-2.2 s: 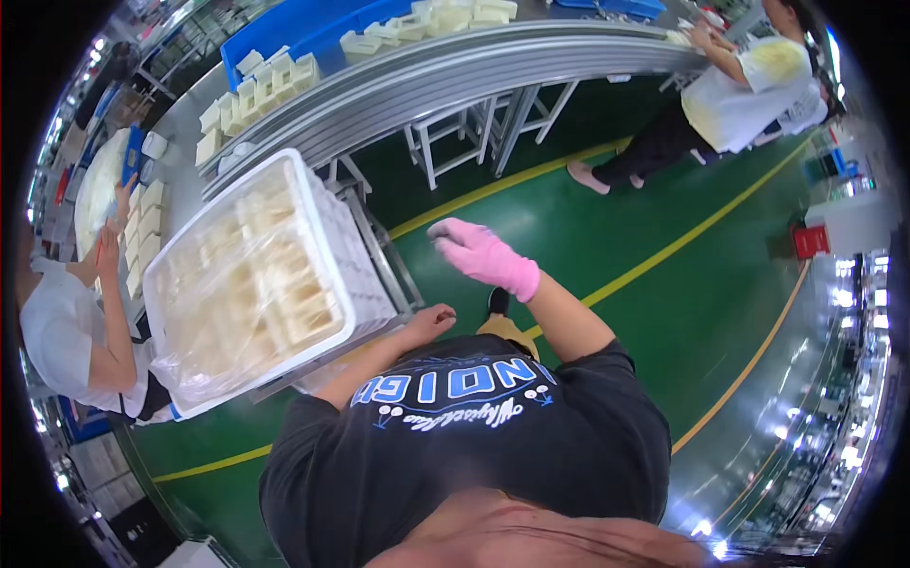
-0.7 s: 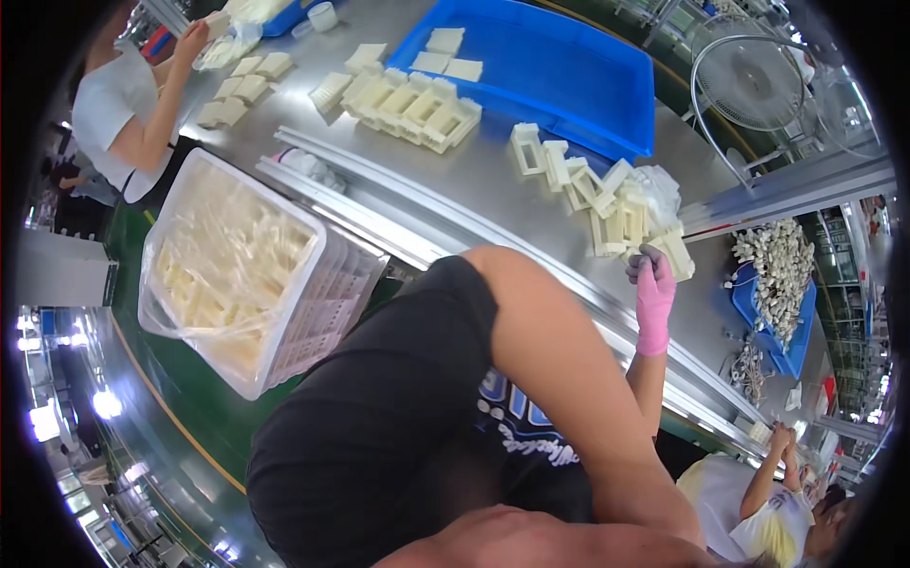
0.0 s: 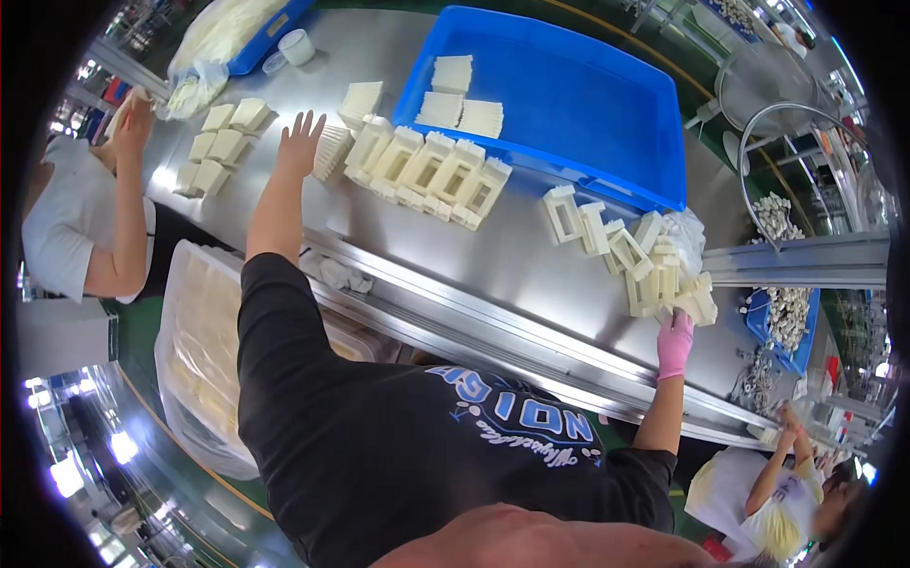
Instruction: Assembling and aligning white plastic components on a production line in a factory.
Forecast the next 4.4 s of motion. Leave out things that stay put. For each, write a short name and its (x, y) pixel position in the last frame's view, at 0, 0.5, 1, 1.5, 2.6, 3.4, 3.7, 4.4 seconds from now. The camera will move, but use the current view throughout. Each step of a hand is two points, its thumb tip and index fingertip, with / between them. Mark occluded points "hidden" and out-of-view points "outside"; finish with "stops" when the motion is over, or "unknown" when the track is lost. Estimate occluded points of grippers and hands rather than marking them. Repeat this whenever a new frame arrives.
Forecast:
stack of white pleated inserts: (331, 152) (327, 152) (275, 135) hidden hidden hidden hidden hidden
white plastic housing: hidden hidden hidden (586, 302) (595, 306) (638, 292) (654, 296) (645, 317)
white pleated insert: hidden hidden hidden hidden (665, 302) (657, 320) (638, 298) (636, 316)
left hand: (303, 148)/(322, 115) (317, 180)/(316, 134) (285, 152)/(256, 128) (561, 236)/(546, 190) (586, 291)/(591, 279) (632, 278)/(626, 272) (634, 273)/(632, 266) (651, 307)/(645, 306)
right hand: (671, 313)/(675, 304) (677, 312)/(683, 305) (679, 302)/(691, 291) (633, 291)/(642, 275) (665, 299)/(686, 282) (664, 321)/(662, 327) (648, 301)/(662, 288) (674, 320)/(698, 291)

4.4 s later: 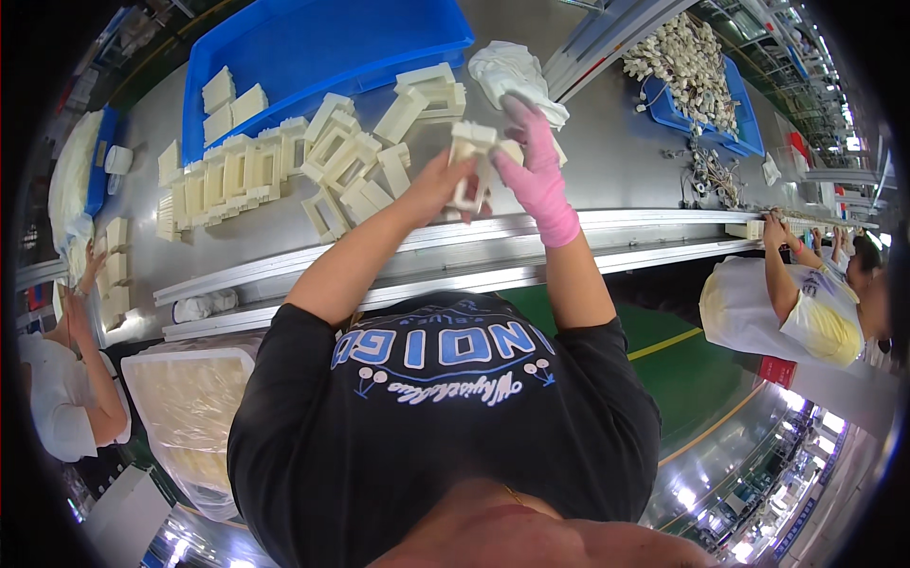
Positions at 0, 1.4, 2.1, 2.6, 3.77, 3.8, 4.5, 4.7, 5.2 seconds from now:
white plastic housing: (468, 168) (698, 231) hidden hidden hidden hidden hidden hidden hidden
white plastic housing: (395, 169) (470, 146) (475, 169) (614, 243) hidden hidden hidden hidden hidden
white plastic housing: hidden hidden (351, 162) (360, 154) (467, 149) (470, 150) (463, 136) stops
white pleated insert: hidden (471, 153) (475, 174) hidden hidden hidden hidden hidden hidden
white pleated insert: hidden hidden hidden hidden (484, 167) (481, 164) (463, 151) stops
left hand: (473, 154)/(480, 158) (459, 142)/(462, 132) (477, 156)/(481, 155) (359, 144)/(374, 136) (454, 141)/(457, 136) (458, 143)/(461, 137) (444, 132)/(455, 120) (444, 130)/(455, 118) (439, 131)/(440, 111)
right hand: (499, 150)/(510, 103) (473, 158)/(485, 140) (512, 155)/(524, 113) (602, 221)/(619, 213) (493, 168)/(497, 173) (487, 169)/(490, 173) (467, 165)/(484, 132) stops

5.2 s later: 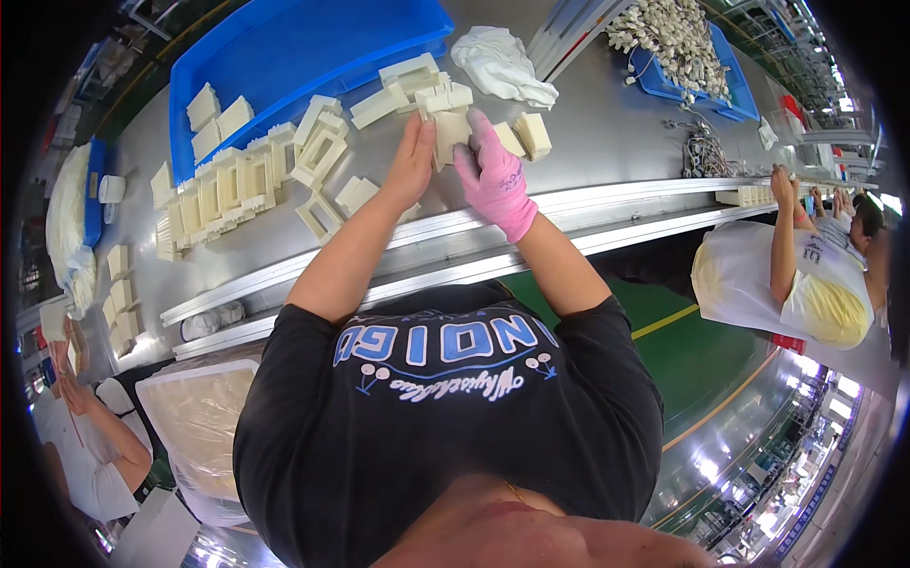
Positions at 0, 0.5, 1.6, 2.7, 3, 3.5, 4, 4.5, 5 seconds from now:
white plastic housing: (446, 121) (453, 137) (682, 203) (682, 203) (682, 203) (682, 203) hidden hidden hidden
white plastic housing: (378, 105) (378, 105) (404, 117) (454, 114) (454, 132) (595, 211) hidden hidden hidden
white plastic housing: (421, 84) (421, 84) (421, 84) (421, 84) (421, 84) (465, 88) (426, 134) (438, 131) (447, 126)
white pleated insert: hidden hidden (496, 131) (456, 127) hidden hidden hidden hidden hidden
white pleated insert: hidden hidden hidden hidden hidden hidden (527, 127) (527, 129) (491, 139)
left hand: (427, 123)/(426, 102) (451, 133)/(455, 127) (401, 116)/(393, 107) (437, 111)/(441, 98) (452, 124)/(459, 119) (463, 113)/(462, 101) (427, 139)/(413, 122) (428, 128)/(425, 128) (440, 116)/(437, 123)
right hand: (461, 151)/(473, 113) (463, 162)/(452, 125) (492, 146)/(499, 127) (462, 133)/(476, 103) (467, 150)/(464, 112) (570, 208)/(576, 191) (533, 142)/(543, 126) (531, 141)/(545, 122) (499, 136)/(499, 137)

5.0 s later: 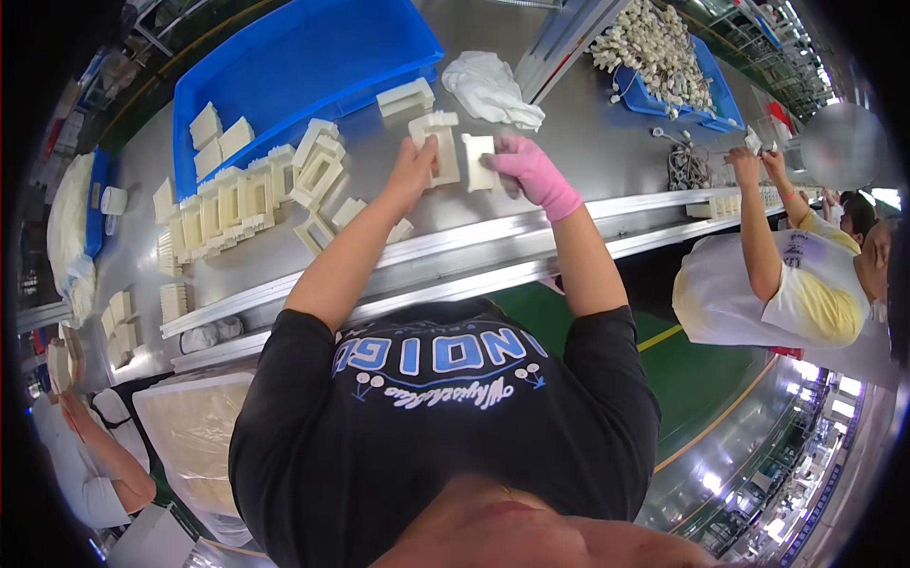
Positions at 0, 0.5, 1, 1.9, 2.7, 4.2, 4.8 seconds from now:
white plastic housing: (438, 149) (448, 142) (448, 152) (639, 218) hidden hidden hidden
white plastic housing: (405, 99) (405, 99) (405, 99) (412, 113) (451, 144) (612, 228) hidden
white pleated insert: (481, 162) (452, 155) hidden hidden hidden hidden hidden
left hand: (432, 140)/(430, 147) (432, 140)/(426, 126) (450, 154)/(451, 146) (404, 119)/(406, 109) (444, 140)/(444, 144) (310, 185)/(318, 178) (307, 192)/(314, 176)
right hand: (487, 158)/(488, 160) (455, 166)/(472, 134) (455, 175)/(452, 144) (553, 175)/(566, 158) (464, 156)/(469, 157) (555, 185)/(566, 170) (487, 170)/(495, 152)

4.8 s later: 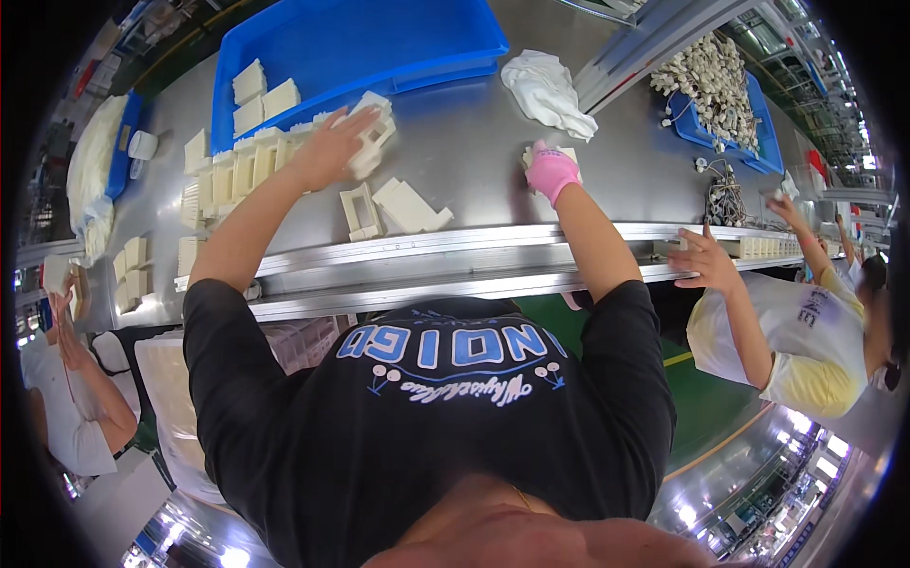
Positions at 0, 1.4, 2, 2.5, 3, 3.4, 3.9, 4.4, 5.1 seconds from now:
white plastic housing: (367, 145) (493, 171) (658, 244) hidden hidden hidden hidden hidden hidden
white plastic housing: (412, 207) hidden (418, 215) (428, 162) (450, 129) (465, 136) (468, 140) (487, 200) hidden
white plastic housing: hidden hidden hidden (386, 192) (386, 192) (386, 192) (386, 192) (386, 192) (413, 174)
white pleated insert: (533, 163) (492, 177) hidden hidden hidden hidden hidden hidden hidden
white pleated insert: hidden hidden hidden (533, 165) (487, 178) (472, 147) (471, 151) (490, 205) hidden
left hand: (349, 164)/(358, 149) (500, 173)/(505, 168) (414, 215)/(423, 201) (423, 164)/(418, 145) (443, 131)/(443, 128) (454, 136)/(458, 131) (460, 139)/(468, 130) (497, 188)/(503, 189) (408, 157)/(414, 147)
right hand: (531, 171)/(542, 154) (519, 168)/(528, 121) (576, 189)/(588, 176) (531, 169)/(539, 153) (494, 169)/(501, 179) (473, 157)/(491, 128) (473, 162)/(487, 130) (507, 190)/(505, 135) (532, 171)/(541, 160)

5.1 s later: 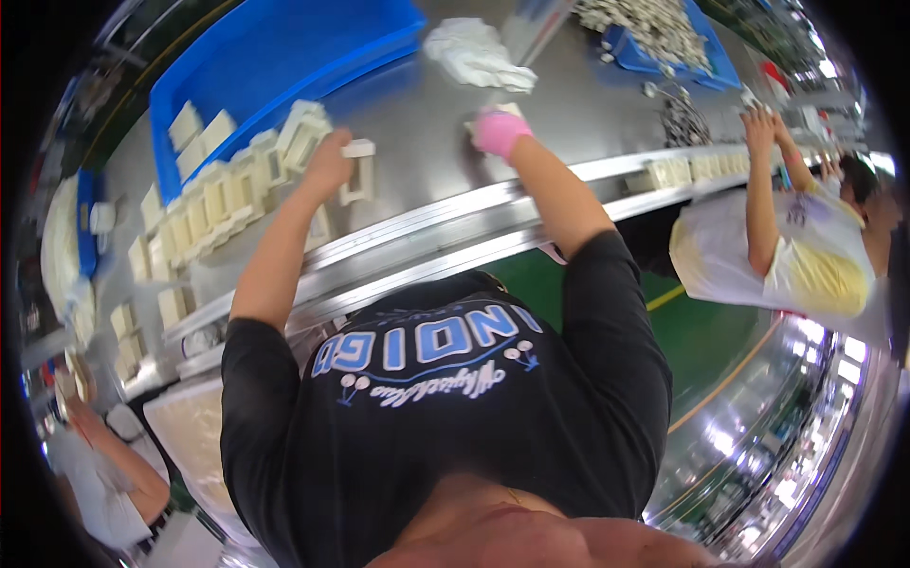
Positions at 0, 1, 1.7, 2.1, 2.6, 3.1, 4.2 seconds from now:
white plastic housing: (357, 170) (391, 127) (467, 202) (624, 178) hidden hidden hidden
white plastic housing: (318, 227) (318, 227) (318, 227) (306, 232) (383, 142) (389, 129) (586, 191)
white pleated insert: (478, 131) (399, 137) hidden hidden hidden hidden hidden
white pleated insert: hidden hidden hidden hidden (497, 111) (401, 136) hidden
left hand: (348, 155)/(352, 144) (379, 128)/(389, 118) (422, 189)/(429, 188) (312, 221)/(316, 218) (374, 133)/(374, 128) (381, 130)/(392, 122) (321, 142)/(320, 126)
right hand: (476, 136)/(482, 122) (406, 145)/(411, 112) (477, 182)/(461, 146) (528, 133)/(537, 118) (484, 115)/(498, 106) (406, 148)/(415, 113) (568, 170)/(585, 154)

